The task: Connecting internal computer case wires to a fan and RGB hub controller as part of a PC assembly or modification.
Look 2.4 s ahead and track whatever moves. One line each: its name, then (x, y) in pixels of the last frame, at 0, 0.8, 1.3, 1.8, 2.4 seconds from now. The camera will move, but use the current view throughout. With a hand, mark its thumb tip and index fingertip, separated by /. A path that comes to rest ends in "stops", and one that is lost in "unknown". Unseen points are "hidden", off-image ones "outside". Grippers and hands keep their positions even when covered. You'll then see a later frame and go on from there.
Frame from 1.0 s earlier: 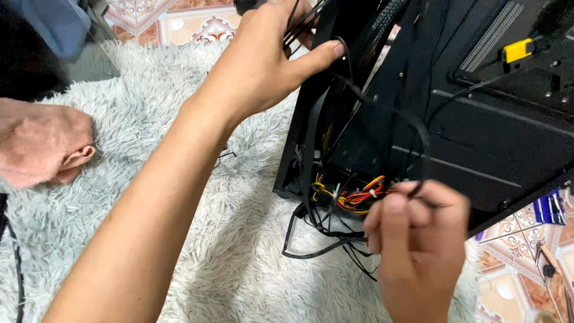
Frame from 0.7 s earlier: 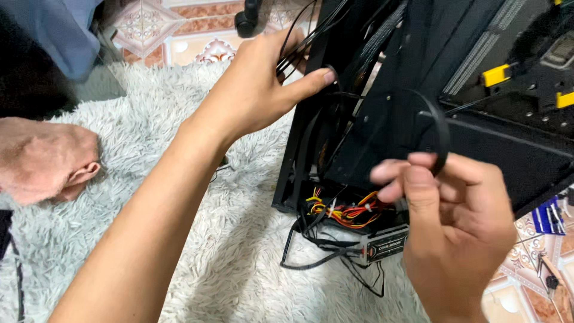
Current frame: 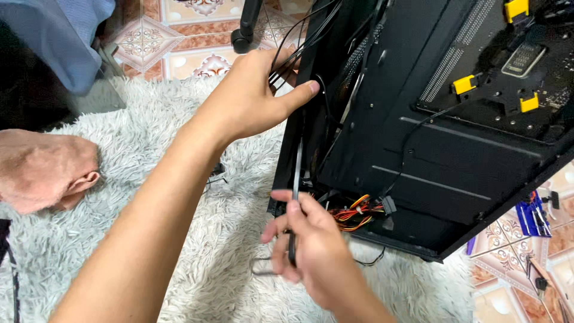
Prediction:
flat black cable: (296, 184) (304, 148) (322, 205) (356, 181) (318, 199)
left hand: (315, 84)/(305, 82) (310, 99)/(306, 84) (311, 90)/(299, 85) (313, 90)/(300, 85) (307, 111)/(298, 90)
right hand: (292, 203)/(273, 198) (307, 158)/(291, 171) (322, 236)/(321, 238) (350, 212)/(343, 212) (313, 219)/(295, 201)

